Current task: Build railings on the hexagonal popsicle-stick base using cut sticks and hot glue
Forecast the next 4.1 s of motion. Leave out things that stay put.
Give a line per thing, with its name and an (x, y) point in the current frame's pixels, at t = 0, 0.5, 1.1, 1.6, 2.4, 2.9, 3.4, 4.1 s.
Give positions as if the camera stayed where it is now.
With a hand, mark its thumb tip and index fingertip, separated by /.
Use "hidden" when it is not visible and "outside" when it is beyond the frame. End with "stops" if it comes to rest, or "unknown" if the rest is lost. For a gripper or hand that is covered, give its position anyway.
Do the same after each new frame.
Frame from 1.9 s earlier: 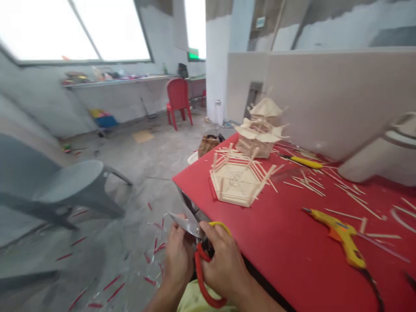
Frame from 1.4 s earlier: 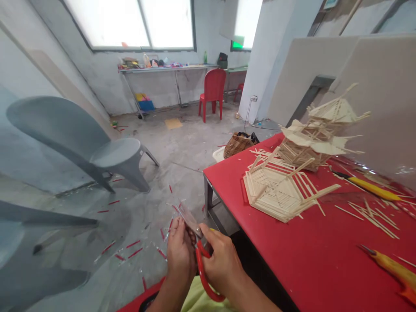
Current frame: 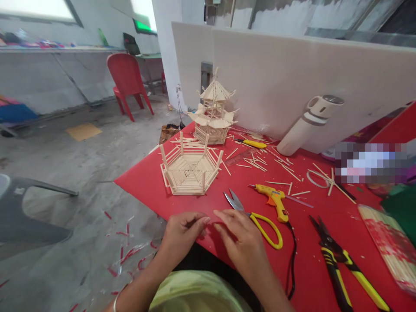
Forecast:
yellow hot glue gun: (274, 197) (274, 197) (274, 197) (274, 197) (274, 197) (274, 197) (274, 193) (236, 198)
short wooden stick piece: (209, 223) (204, 210) (201, 203) (202, 200) (201, 198) (200, 198) (196, 196) (198, 192)
left hand: (209, 221)/(210, 225) (203, 210)/(204, 212) (202, 200)/(201, 208) (203, 198)/(201, 205) (203, 198)/(199, 205) (202, 199)/(197, 206) (198, 197)/(194, 204) (198, 193)/(196, 198)
right hand: (223, 224)/(216, 214) (210, 216)/(203, 212) (208, 210)/(201, 205) (210, 209)/(203, 205) (235, 207)/(229, 206) (278, 211)/(279, 209) (267, 212)/(275, 203) (229, 203)/(240, 206)

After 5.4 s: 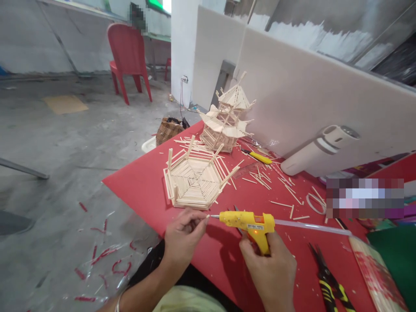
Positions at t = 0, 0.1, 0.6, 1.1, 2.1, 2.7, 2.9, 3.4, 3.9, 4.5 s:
yellow hot glue gun: (254, 225) (253, 226) (254, 229) (254, 229) (282, 214) stops
short wooden stick piece: (208, 217) (208, 217) (208, 221) (208, 221) (208, 210) (211, 208) stops
left hand: (208, 218)/(208, 220) (208, 219)/(209, 220) (206, 223)/(207, 224) (206, 225)/(207, 226) (212, 214)/(205, 217) (212, 207)/(204, 215) (212, 206)/(203, 216) (212, 206)/(204, 215) (212, 205)/(203, 215) (210, 204)/(202, 215)
right hand: (248, 236)/(255, 239) (249, 236)/(256, 239) (253, 242)/(257, 245) (253, 241)/(258, 243) (278, 220)/(282, 215) (214, 213)/(209, 217) (213, 211)/(208, 216) stops

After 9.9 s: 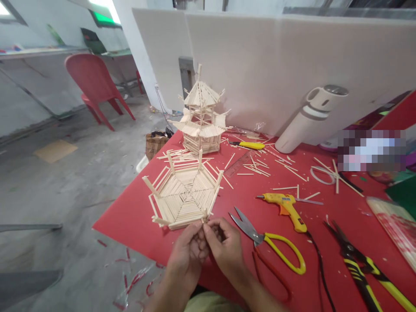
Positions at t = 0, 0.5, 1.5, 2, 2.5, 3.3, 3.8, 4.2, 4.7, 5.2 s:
left hand: (202, 223)/(199, 232) (203, 223)/(199, 232) (203, 223)/(199, 232) (202, 223)/(198, 231) (202, 223)/(199, 232) (200, 223)/(201, 229) (200, 224)/(201, 226) (201, 225)/(200, 228) (176, 252)/(165, 234) (198, 254)/(185, 233)
right hand: (205, 226)/(206, 233) (205, 226)/(206, 233) (205, 226)/(205, 233) (205, 226)/(206, 233) (205, 226)/(206, 233) (205, 226)/(206, 233) (206, 227)/(206, 233) (205, 229)/(206, 236) (204, 254)/(202, 259) (228, 268)/(221, 268)

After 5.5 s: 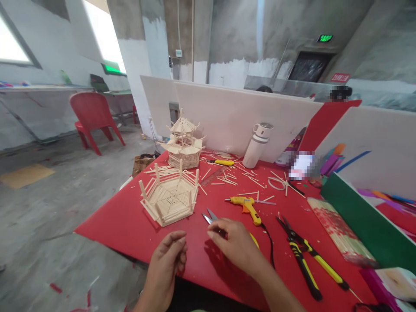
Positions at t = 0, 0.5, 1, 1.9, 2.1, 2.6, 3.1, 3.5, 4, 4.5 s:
scissors with red and yellow handles: (217, 225) (217, 225) (217, 225) (217, 225) (217, 225) (217, 225) (217, 225) (217, 225) (230, 237) (222, 245)
short wooden stick piece: hidden hidden hidden hidden hidden (212, 164) (225, 192) (210, 225) (198, 222) (204, 219)
left hand: (186, 238)/(182, 236) (229, 191)/(226, 190) (221, 188)/(209, 180) (215, 188)/(207, 185) (215, 187)/(208, 184) (217, 186)/(212, 185) (225, 191)/(225, 200) (211, 225)/(208, 230) (199, 224)/(197, 225) (207, 222)/(202, 223)
right hand: (211, 233)/(207, 235) (232, 181)/(232, 183) (211, 171)/(212, 169) (209, 164)/(210, 161) (211, 163)/(211, 161) (211, 166)/(211, 164) (228, 192)/(222, 191) (224, 233)/(222, 219) (244, 259)/(237, 229) (215, 261)/(221, 233)

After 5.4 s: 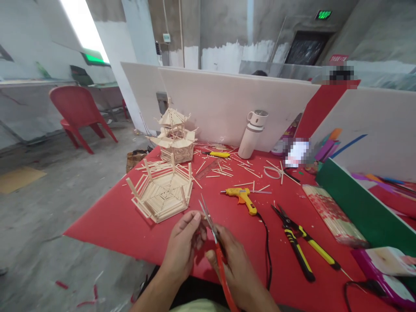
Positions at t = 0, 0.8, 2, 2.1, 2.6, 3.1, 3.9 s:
scissors with red and yellow handles: (216, 239) (215, 240) (221, 239) (222, 238) (222, 239) (221, 237) (233, 240)
short wooden stick piece: (202, 216) (201, 213) (211, 210) (211, 210) (213, 210) (205, 215) (192, 221)
left hand: (202, 215)/(204, 221) (206, 214)/(204, 226) (215, 213)/(214, 226) (216, 213)/(214, 227) (217, 213)/(215, 226) (215, 216)/(207, 228) (194, 223)/(192, 227)
right hand: (208, 252)/(208, 228) (208, 259)/(211, 229) (220, 253)/(216, 227) (220, 254)/(217, 224) (218, 253)/(214, 229) (224, 255)/(214, 230) (235, 251)/(235, 232)

